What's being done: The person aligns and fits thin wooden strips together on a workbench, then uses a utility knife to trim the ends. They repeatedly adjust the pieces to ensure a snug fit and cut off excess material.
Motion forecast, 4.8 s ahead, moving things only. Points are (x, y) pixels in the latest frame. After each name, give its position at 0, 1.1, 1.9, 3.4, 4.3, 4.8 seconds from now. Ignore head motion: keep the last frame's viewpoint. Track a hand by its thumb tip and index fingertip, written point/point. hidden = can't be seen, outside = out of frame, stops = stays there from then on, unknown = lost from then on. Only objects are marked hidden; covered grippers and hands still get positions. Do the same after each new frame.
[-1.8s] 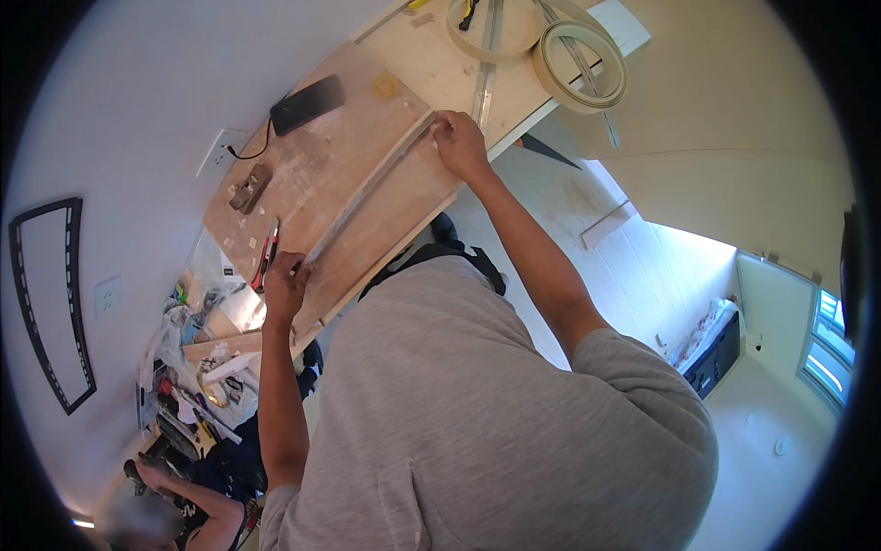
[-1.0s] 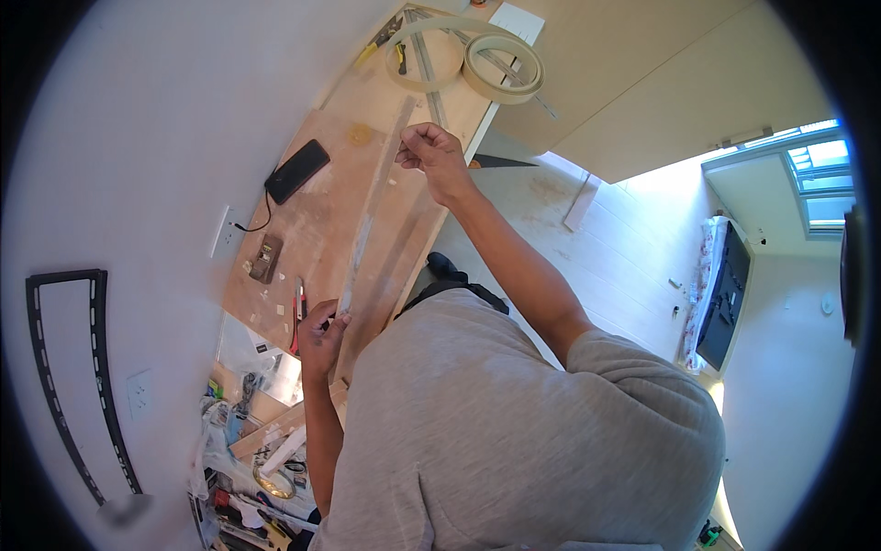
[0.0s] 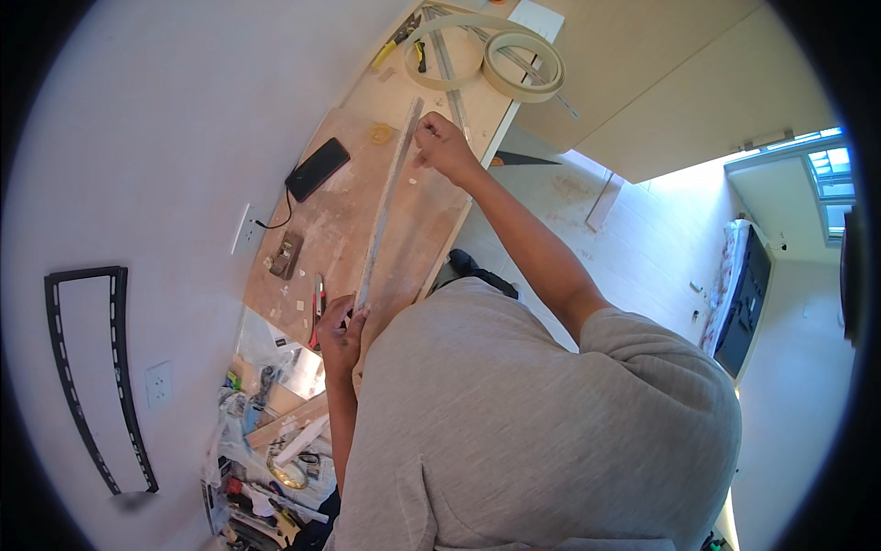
thin wooden strip with edge banding: (384, 207) (377, 199) (377, 201) (398, 238) (389, 252) (384, 259)
large plywood board: (350, 220) (350, 220) (350, 220) (350, 220) (353, 247) (347, 242)
left hand: (365, 311)/(359, 300) (361, 319)/(364, 309) (361, 318)/(362, 311) (373, 308)/(356, 287) (357, 334)/(349, 315) (361, 335)/(351, 317)
right hand: (412, 131)/(413, 136) (406, 124)/(401, 124) (413, 106)/(401, 127) (421, 204)/(417, 180) (477, 157)/(479, 154) (477, 156)/(474, 153)

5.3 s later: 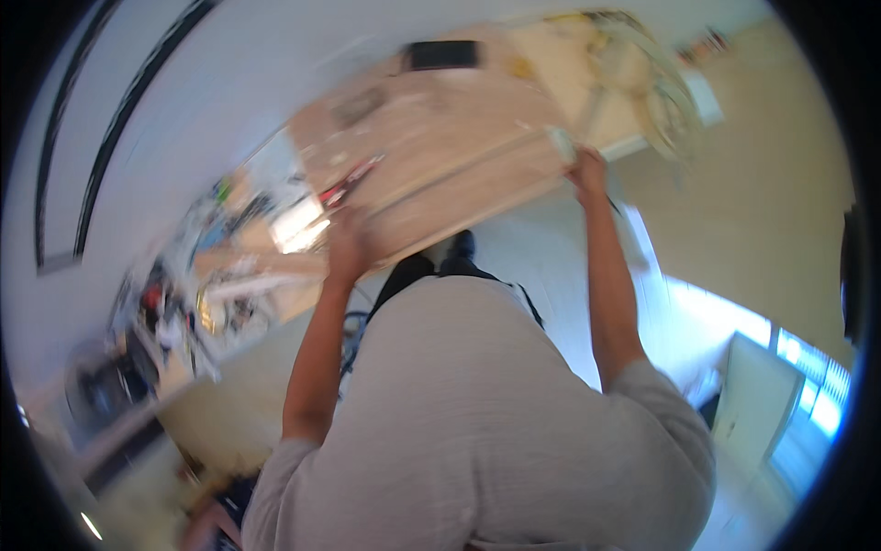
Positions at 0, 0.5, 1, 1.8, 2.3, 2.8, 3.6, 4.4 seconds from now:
thin wooden strip with edge banding: (452, 168) (452, 168) (452, 168) (451, 178) (450, 180) (451, 173) (427, 187) (399, 190)
red and black utility knife: (350, 182) (350, 182) (350, 182) (350, 182) (363, 174) (364, 196) (307, 240) (266, 234)
left hand: (366, 232)/(365, 209) (344, 236)/(337, 201) (342, 244)/(334, 220) (352, 203)/(343, 174) (361, 202)/(360, 170) (369, 214)/(367, 194) (311, 256)/(306, 246) (280, 241)/(273, 235)
right hand: (574, 149)/(571, 147) (558, 147)/(554, 148) (558, 160)/(560, 154) (446, 181)/(484, 148) (459, 205)/(488, 179) (486, 154)/(525, 133) (465, 178)/(472, 158) (447, 180)/(474, 158)

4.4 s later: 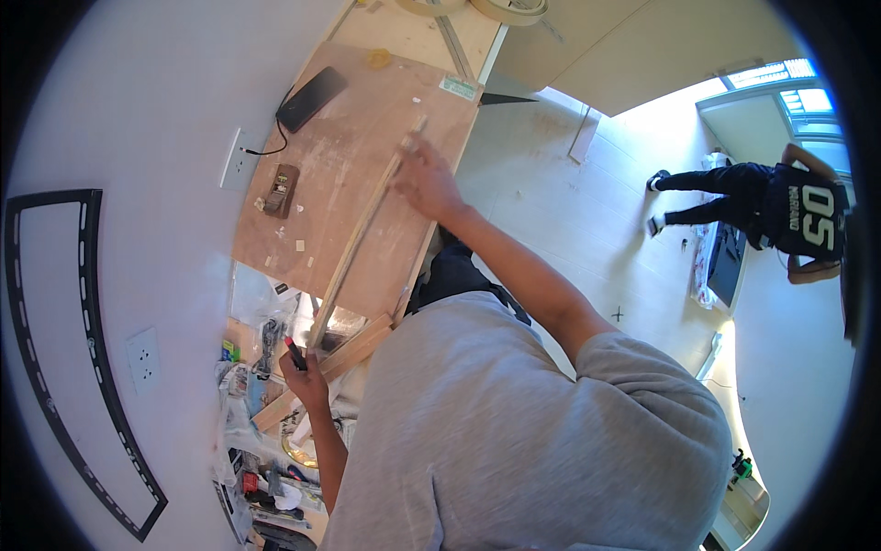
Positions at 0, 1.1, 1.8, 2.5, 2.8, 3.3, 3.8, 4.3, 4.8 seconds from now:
thin wooden strip with edge banding: (363, 227) (384, 195) (424, 137) (425, 133) (417, 150) (411, 166) (419, 151) (424, 140) (413, 160)
red and black utility knife: (295, 353) (376, 145) (409, 116) (409, 114) (403, 128) (386, 148) (394, 123) (407, 117) (387, 143)
left hand: (310, 349)/(300, 351) (377, 168)/(370, 147) (409, 141)/(409, 123) (408, 135)/(410, 129) (397, 151)/(402, 133) (383, 175)/(388, 156) (393, 152)/(396, 131) (404, 142)/(409, 125) (384, 170)/(389, 150)
right hand: (392, 186)/(397, 151) (416, 140)/(434, 110) (426, 134)/(445, 110) stops

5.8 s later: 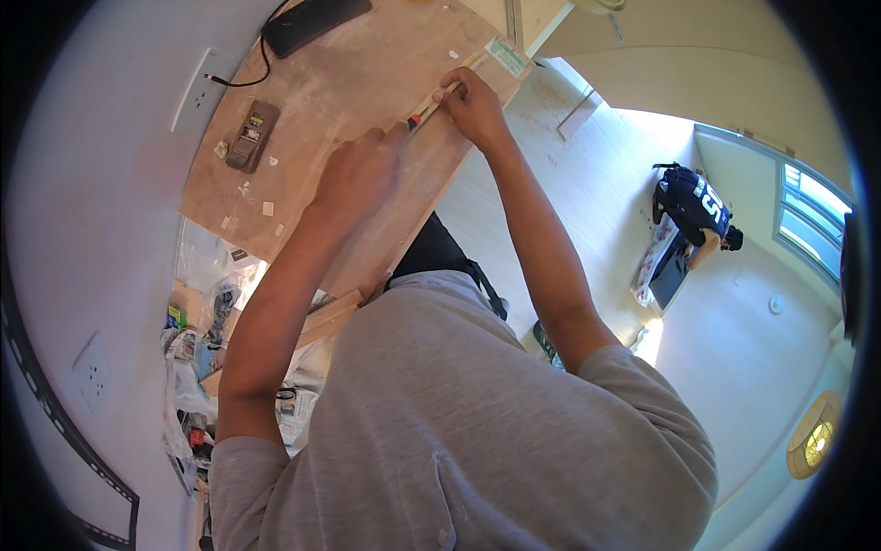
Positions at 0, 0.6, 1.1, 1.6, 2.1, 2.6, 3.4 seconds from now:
thin wooden strip with edge banding: (410, 134) (391, 147) (387, 136) (390, 132) (399, 126) (394, 131) (396, 118)
red and black utility knife: (409, 125) (363, 176) (357, 167) (377, 133) (389, 123) (361, 160) (365, 137)
left hand: (390, 157)/(398, 128) (343, 213)/(350, 183) (340, 207)/(345, 176) (362, 163)/(368, 133) (366, 152)/(377, 127) (339, 195)/(347, 168) (342, 173)/(350, 142)
right hand: (433, 99)/(445, 88) (436, 90)/(445, 82) (441, 84)/(453, 62) (420, 96)/(433, 72) (421, 98)/(432, 84) (426, 96)/(434, 83) (416, 101)/(425, 82)

